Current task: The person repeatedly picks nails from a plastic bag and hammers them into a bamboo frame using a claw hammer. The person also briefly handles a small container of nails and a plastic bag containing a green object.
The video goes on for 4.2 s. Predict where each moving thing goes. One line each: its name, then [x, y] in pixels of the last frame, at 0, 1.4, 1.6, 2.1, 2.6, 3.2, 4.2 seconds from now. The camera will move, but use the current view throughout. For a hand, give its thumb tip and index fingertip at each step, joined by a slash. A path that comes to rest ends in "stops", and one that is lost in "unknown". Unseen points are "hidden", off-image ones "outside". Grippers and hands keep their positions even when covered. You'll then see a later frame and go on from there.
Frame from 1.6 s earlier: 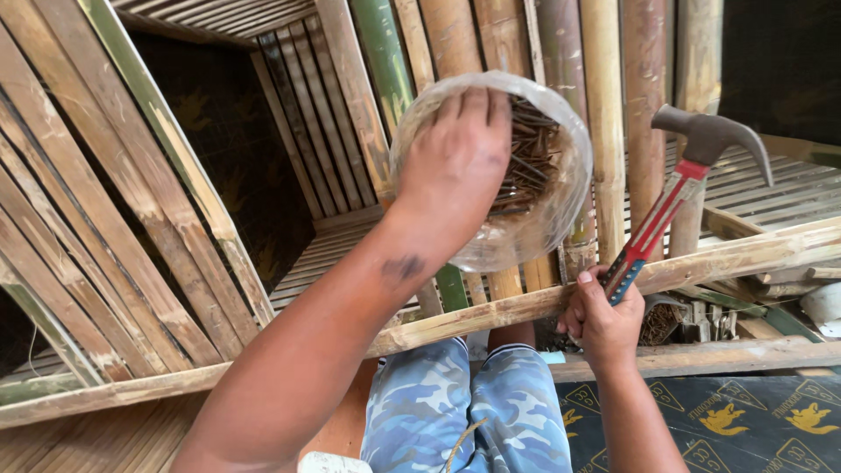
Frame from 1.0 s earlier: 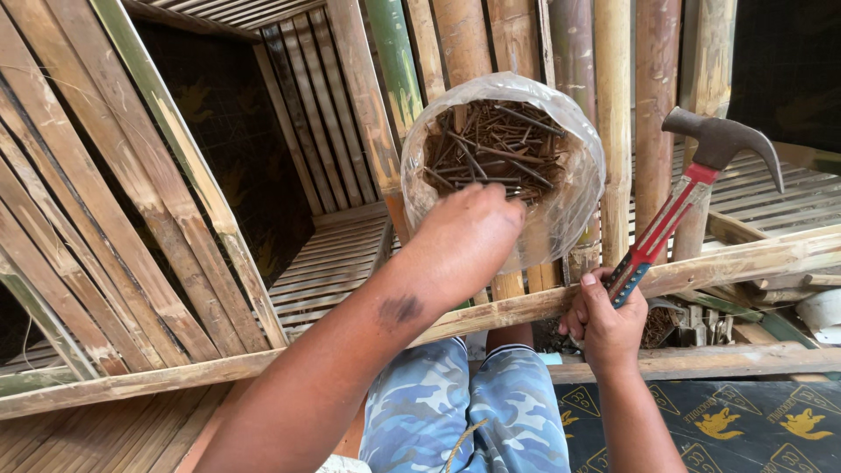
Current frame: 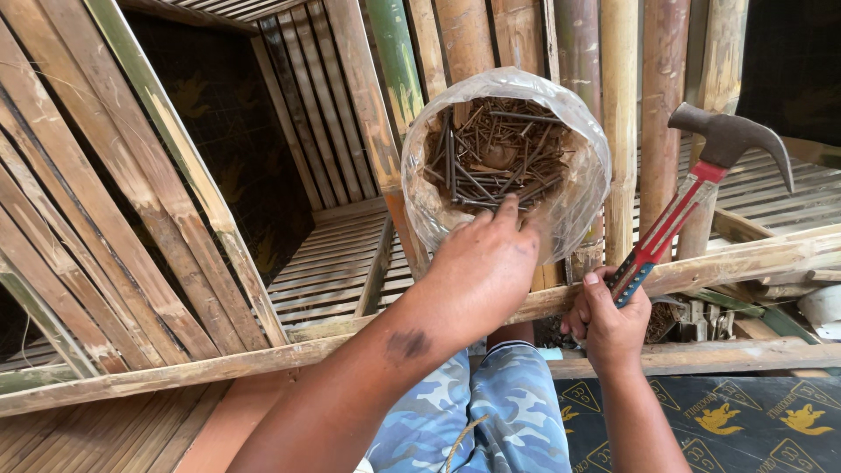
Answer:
claw hammer with red and blue handle: [689, 198] [687, 200] [686, 201] [686, 203] [679, 200] [688, 241] [497, 396]
small bunch of dark nails: hidden [528, 224] [520, 211] [515, 204] [523, 204] [390, 341] hidden
left hand: [513, 258]/[524, 222] [526, 235]/[524, 219] [530, 227]/[531, 209] [510, 204]/[528, 181] [551, 212]/[558, 195] [389, 340]/[390, 327] [430, 331]/[431, 330]
right hand: [591, 275]/[590, 278] [590, 277]/[592, 280] [590, 277]/[591, 280] [589, 277]/[588, 283] [586, 276]/[586, 283] [591, 319]/[594, 321] [530, 470]/[526, 458]

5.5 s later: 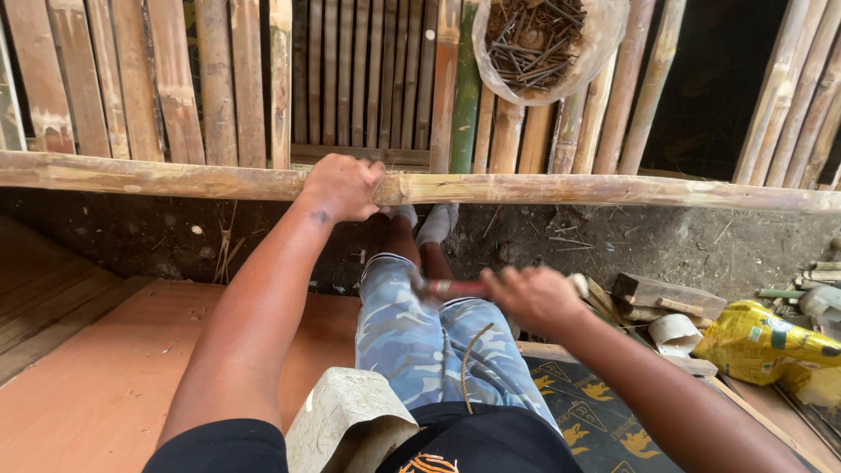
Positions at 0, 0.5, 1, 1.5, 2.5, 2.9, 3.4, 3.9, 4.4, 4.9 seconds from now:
claw hammer with red and blue handle: [470, 289] [474, 275] [474, 252] [516, 237] [651, 411] [639, 408] [601, 358] [530, 265] [479, 239] [497, 233]
right hand: [505, 296]/[495, 273] [504, 288]/[500, 262] [499, 275]/[503, 248] [523, 295]/[510, 295] [542, 326]/[529, 326] [536, 321]/[521, 312] [539, 325]/[526, 322] [514, 299]/[515, 300] [505, 290]/[502, 292] [501, 276]/[503, 282]

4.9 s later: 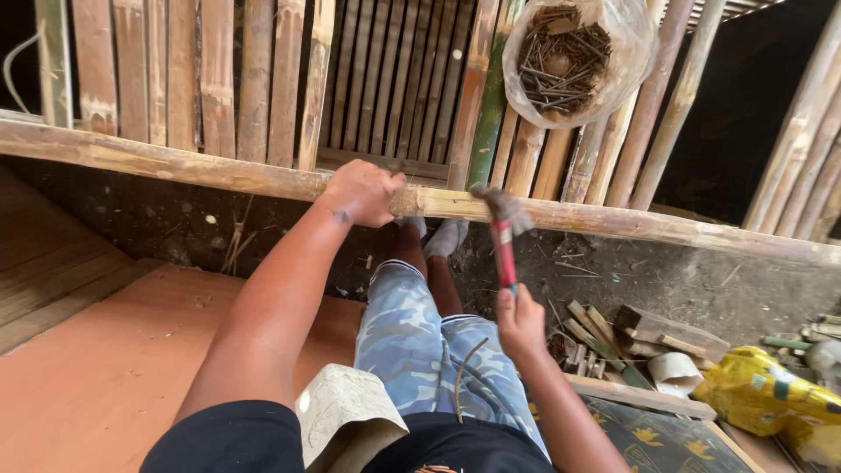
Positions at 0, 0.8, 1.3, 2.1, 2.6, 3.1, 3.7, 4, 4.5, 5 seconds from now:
claw hammer with red and blue handle: [505, 250] [512, 241] [532, 252] [586, 293] [569, 272] [586, 275] [596, 298] [684, 396] [685, 460] [628, 420]
single metal nail: hidden hidden hidden hidden [557, 170] [549, 214] hidden hidden hidden hidden
left hand: [393, 222]/[392, 189] [420, 180]/[424, 159] [562, 66]/[561, 71] [543, 70]/[545, 57] [555, 179]/[562, 156] [547, 216]/[551, 210] [550, 218]/[554, 213] [550, 219]/[554, 215] [523, 226]/[537, 200] [520, 225]/[531, 199]
right hand: [506, 292]/[507, 299] [514, 279]/[511, 280] [507, 276]/[509, 271] [557, 308]/[555, 312] [555, 283]/[549, 299] [584, 287]/[560, 294] [586, 320]/[569, 317] [630, 384]/[599, 361] [631, 397]/[601, 358] [603, 366]/[588, 347]

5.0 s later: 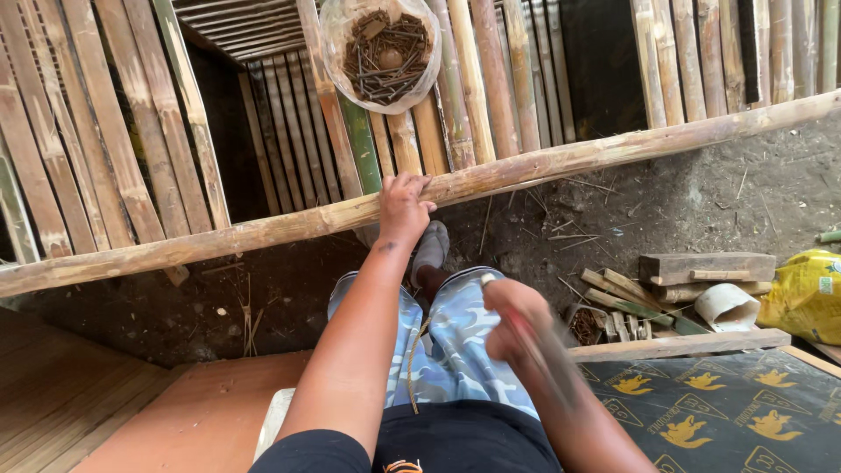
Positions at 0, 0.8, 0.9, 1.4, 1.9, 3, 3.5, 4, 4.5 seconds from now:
claw hammer with red and blue handle: [536, 344] [603, 372] [574, 392] [596, 406] [538, 328] [487, 123] stops
left hand: [432, 207]/[430, 179] [431, 207]/[428, 180] [431, 206]/[427, 178] [433, 209]/[428, 181] [428, 211]/[428, 184] [429, 191]/[410, 176] [613, 257]/[606, 244] [818, 309]/[804, 294] outside
right hand: [499, 300]/[494, 290] [557, 321]/[525, 319] [521, 304]/[504, 301] [538, 350]/[519, 311] [502, 282]/[494, 286] [521, 281]/[526, 279] [615, 318]/[606, 316] [720, 316]/[707, 318] outside

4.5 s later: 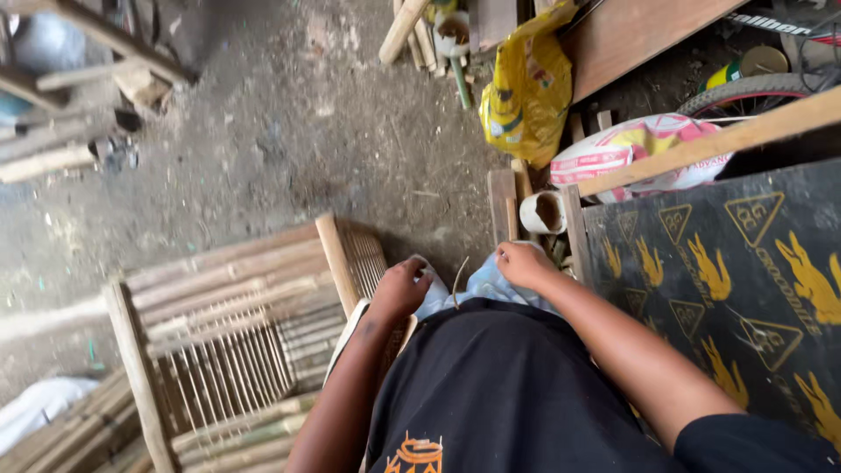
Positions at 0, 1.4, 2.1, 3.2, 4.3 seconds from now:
broken white plastic container of nails: [452, 33] [452, 33] [381, 120] [304, 230] [339, 278]
left hand: [430, 275]/[424, 264] [414, 117]/[414, 122] [340, 116]/[341, 127] [290, 273]/[288, 281] [323, 350]/[319, 335]
right hand: [498, 257]/[499, 254] [456, 88]/[454, 89] [416, 98]/[415, 97] [303, 248]/[295, 259] [311, 318]/[305, 322]

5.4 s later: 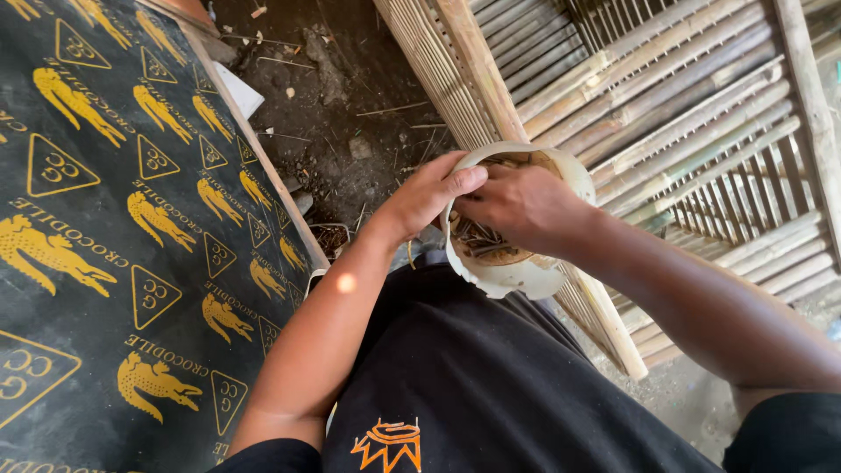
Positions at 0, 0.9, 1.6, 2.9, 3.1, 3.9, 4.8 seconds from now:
broken white plastic container of nails: [513, 223] [470, 118] [437, 89] [430, 65] [414, 59] [392, 60] [389, 54]
left hand: [478, 170]/[488, 162] outside outside outside outside outside outside
right hand: [488, 207]/[465, 199] [520, 32]/[485, 15] outside outside outside outside outside

